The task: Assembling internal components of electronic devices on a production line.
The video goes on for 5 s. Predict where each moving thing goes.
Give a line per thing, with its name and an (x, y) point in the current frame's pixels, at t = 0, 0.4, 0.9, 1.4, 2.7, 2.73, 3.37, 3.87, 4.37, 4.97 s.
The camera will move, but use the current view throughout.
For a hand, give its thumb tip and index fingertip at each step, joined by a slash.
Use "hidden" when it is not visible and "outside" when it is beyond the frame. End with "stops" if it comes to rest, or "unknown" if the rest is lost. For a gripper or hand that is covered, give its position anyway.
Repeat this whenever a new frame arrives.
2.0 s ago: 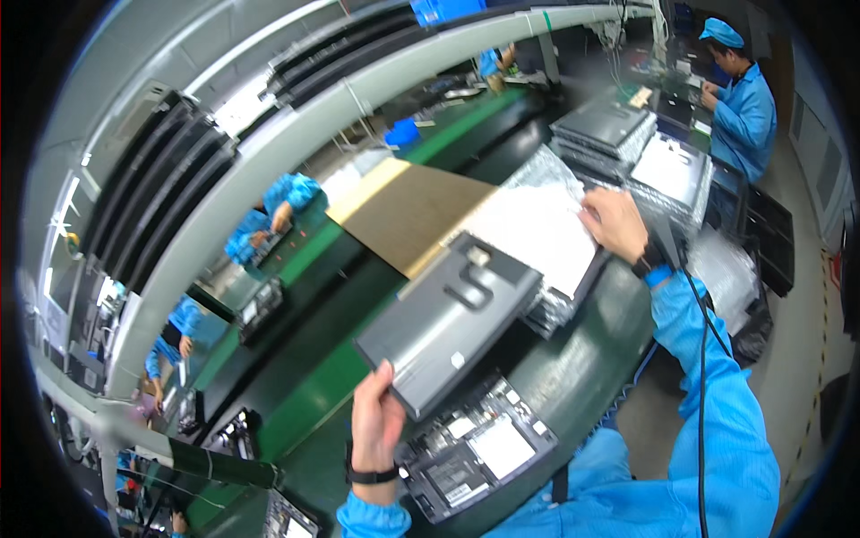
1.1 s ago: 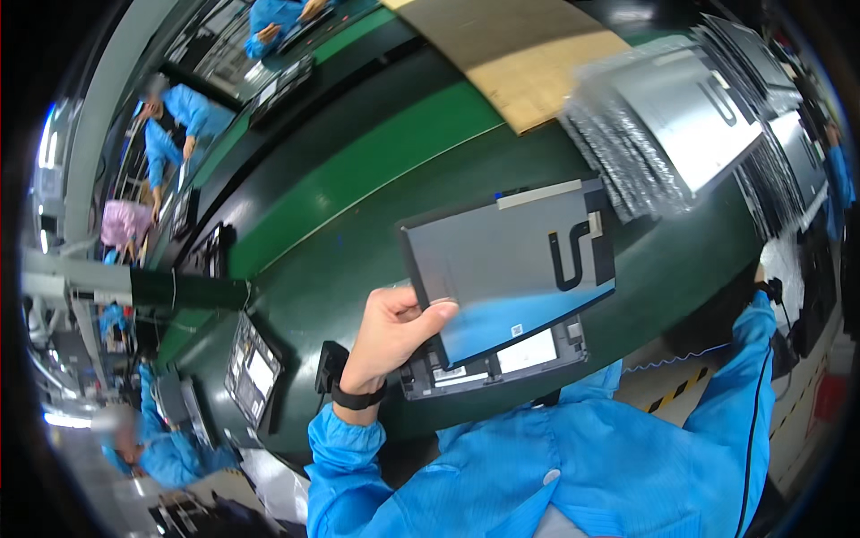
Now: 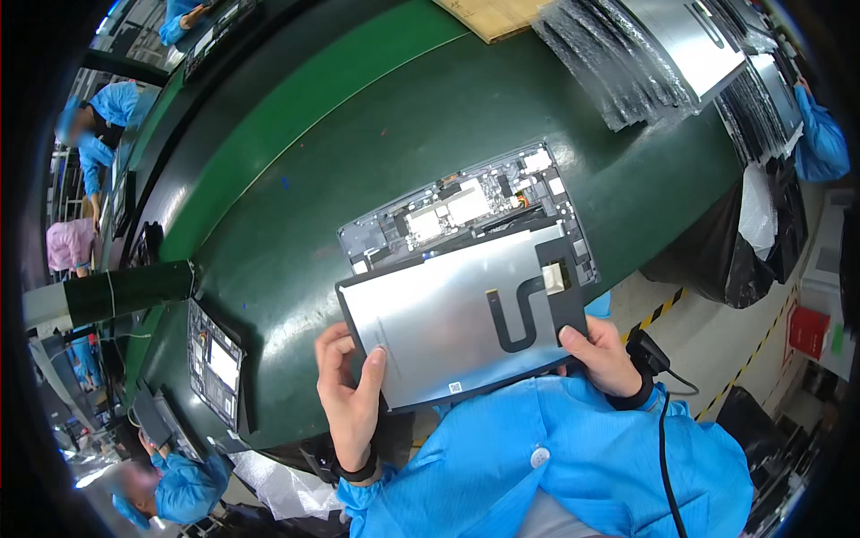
left hand: (382, 351)/(379, 338) (395, 362)/(375, 327) (468, 349)/(487, 310) (511, 329)/(525, 295) (451, 239)/(447, 225) (455, 238)/(451, 223) (451, 258)/(461, 237) (451, 259)/(463, 240) (450, 258)/(462, 239) (454, 271)/(468, 236)
right hand: (569, 326)/(553, 335) (552, 315)/(542, 327) (549, 313)/(541, 326) (542, 287)/(553, 250) (507, 263)/(495, 236) (506, 264)/(494, 236) (511, 278)/(493, 248) (510, 274)/(496, 247) (513, 276)/(494, 245) (501, 272)/(484, 241)

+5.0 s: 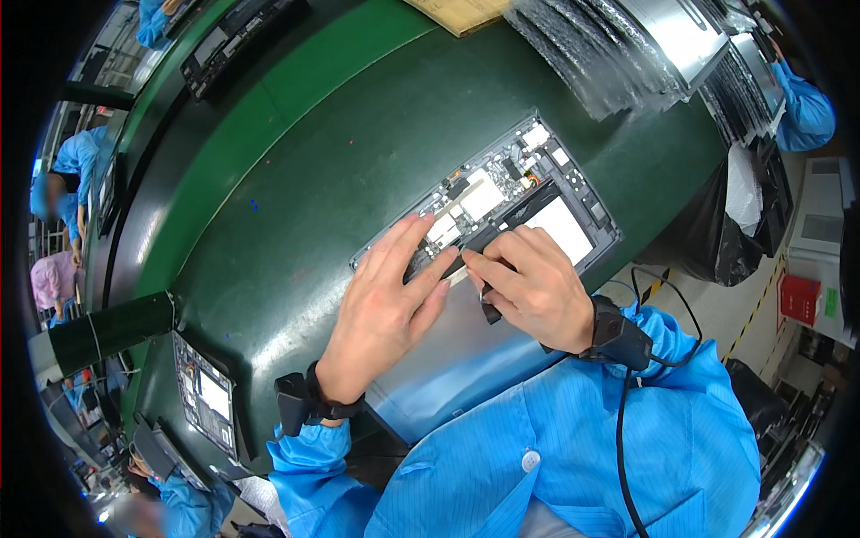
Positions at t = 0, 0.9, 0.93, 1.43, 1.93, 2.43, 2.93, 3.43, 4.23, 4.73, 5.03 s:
silver display panel with ribbon cable: (454, 344) (460, 338) (462, 338) (444, 340) (147, 235) (130, 222) (116, 276) stops
open tablet chassis with circuit board: (490, 229) (490, 229) (490, 229) (485, 238) (198, 148) (165, 162) (135, 232) stops
open tablet chassis with circuit board: (228, 47) (228, 47) (228, 47) (228, 47) (228, 47) (228, 47) (218, 13) (246, 222) (446, 264) (449, 266) (454, 271)
left hand: (439, 289)/(451, 251) (443, 307)/(450, 262) (445, 317)/(446, 271) (490, 393)/(498, 332) (202, 236)/(198, 212) (183, 184)/(165, 156) (212, 64)/(210, 67) (181, 142)/(202, 117) (386, 255)/(379, 208) (449, 251)/(466, 206) (444, 247)/(469, 203)
right hand: (488, 285)/(468, 257) (497, 286)/(473, 254) (499, 284)/(475, 252) (604, 236)/(588, 211) (255, 131)/(272, 108) (293, 88)/(286, 52) (295, 86)/(290, 67) (541, 118)/(489, 113) (508, 203)/(498, 189) (492, 192)/(494, 191) (491, 194)/(494, 190)

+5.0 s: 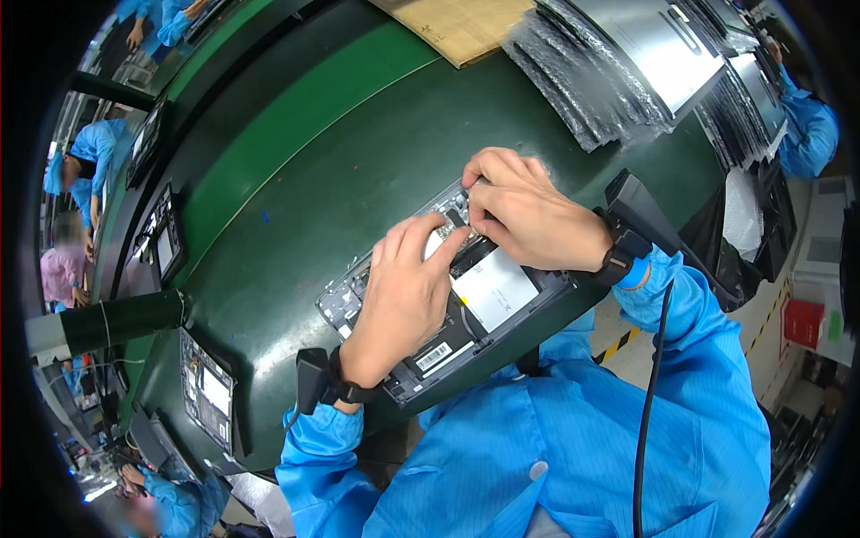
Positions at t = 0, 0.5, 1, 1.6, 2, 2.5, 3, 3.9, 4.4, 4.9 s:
open tablet chassis with circuit board: (446, 292) (448, 290) (455, 286) (468, 253) stops
silver display panel with ribbon cable: (658, 44) (658, 44) (658, 44) (638, 37) (631, 40) (460, 82) (415, 153) (445, 340) (448, 337) (471, 326)
clear bubble wrap sheet: hidden hidden hidden (637, 48) (637, 48) (637, 36) (739, 209) (744, 222) stops
left hand: (440, 269)/(464, 229) (436, 260)/(464, 231) (432, 238)/(454, 206) (605, 38)/(597, 63) (601, 43)/(598, 56) (349, 126)/(354, 121) (295, 217)/(304, 205) (361, 382)/(346, 360) (426, 369)/(419, 330) (507, 360)/(493, 331)
right hand: (485, 221)/(488, 218) (484, 222)/(458, 176) (490, 222)/(473, 163) (692, 31)/(704, 31) (676, 31)/(683, 28) (668, 50)/(671, 45) (725, 229)/(727, 218) (561, 344)/(539, 344) (546, 328)/(535, 341) (570, 306)/(554, 319)

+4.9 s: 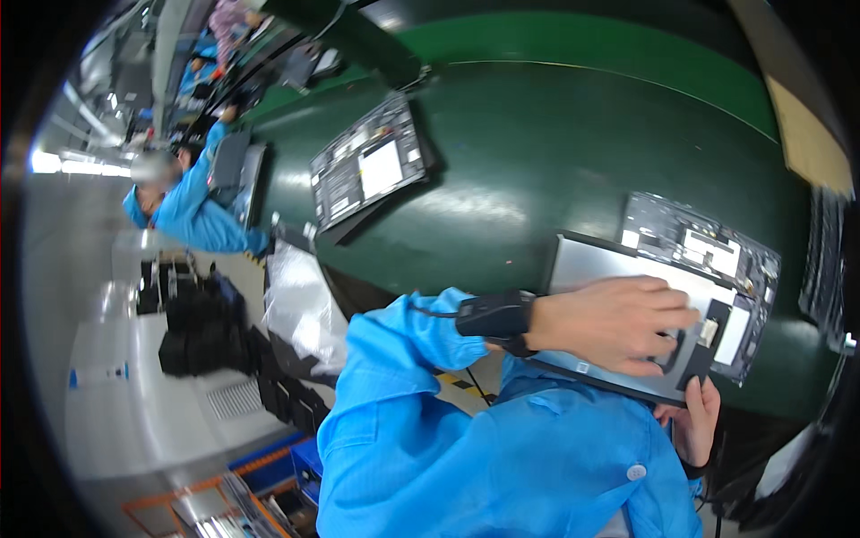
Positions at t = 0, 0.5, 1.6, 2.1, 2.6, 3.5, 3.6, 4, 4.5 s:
silver display panel with ribbon cable: (634, 320) (621, 305) (640, 322) (632, 318) stops
left hand: (649, 370)/(660, 340) (635, 349)/(657, 327) (687, 297)/(670, 302) (634, 289)/(655, 272) (674, 253)/(681, 244) (651, 269)/(667, 260) (651, 269)/(667, 260) (651, 270)/(669, 262) (648, 280)/(670, 262)
right hand: (699, 375)/(676, 373) (683, 373)/(663, 367) (720, 331)/(727, 310) (668, 320)/(683, 299) (673, 306)/(687, 280) (668, 308)/(683, 284) (669, 307)/(684, 282) (671, 305)/(685, 284) (670, 300)/(686, 280)

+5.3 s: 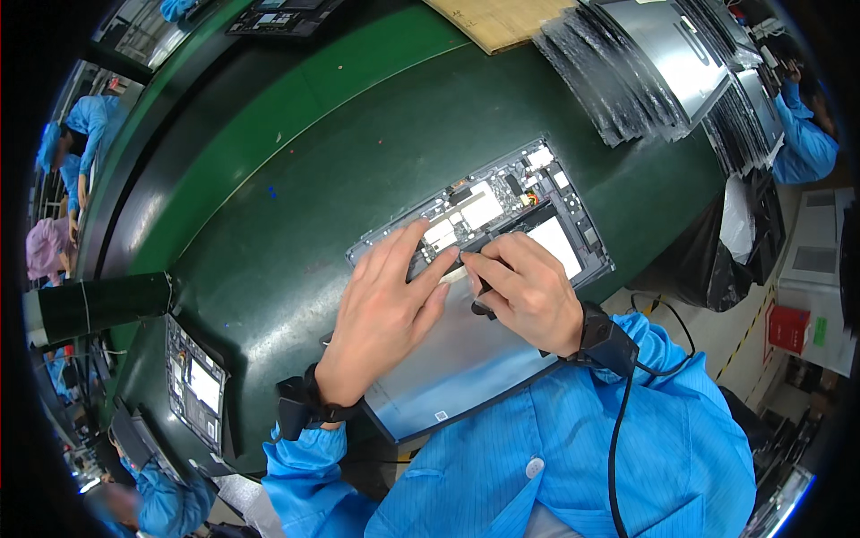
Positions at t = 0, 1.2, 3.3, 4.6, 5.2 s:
open tablet chassis with circuit board: (484, 238) (484, 238) (485, 240) (155, 173) (155, 173)
silver display panel with ribbon cable: (450, 346) (445, 350) (441, 352) (127, 238) (127, 238)
open tablet chassis with circuit board: (285, 15) (285, 15) (285, 15) (263, 12) (409, 213)
left hand: (436, 291)/(447, 253) (438, 301)/(447, 261) (486, 400)/(470, 328) (288, 24)/(290, 23) (311, 183)/(332, 172)
right hand: (482, 290)/(469, 260) (485, 290)/(466, 263) (580, 233)/(586, 216) (362, 53)/(366, 31) (549, 165)/(516, 152)

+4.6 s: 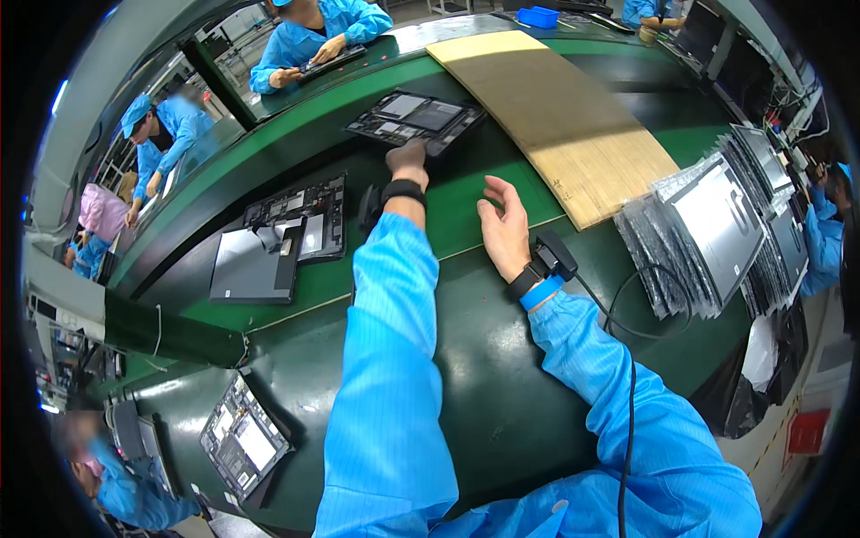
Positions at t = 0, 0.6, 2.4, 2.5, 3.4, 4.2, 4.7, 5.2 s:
open tablet chassis with circuit board: (414, 121) (530, 369) (564, 401) (563, 402) (556, 409) (589, 414) stops
silver display panel with ribbon cable: (716, 229) (716, 229) (716, 229) (716, 229) (716, 229) (716, 229) (702, 226) (580, 278)
clear bubble wrap sheet: hidden hidden hidden hidden hidden (730, 249) (705, 234) (706, 249)
left hand: (425, 135)/(427, 134) (448, 314)/(461, 307) (560, 394)/(587, 371) (561, 393)/(587, 371) (555, 396)/(585, 374) (661, 313)/(664, 306) (691, 241)/(679, 244) (491, 359)/(473, 278)
right hand: (494, 199)/(499, 177) (624, 340)/(601, 323) (597, 377)/(605, 371) (597, 376)/(605, 371) (596, 372)/(602, 372) (777, 288)/(798, 263) (746, 226)/(749, 223) (755, 252)/(759, 249)

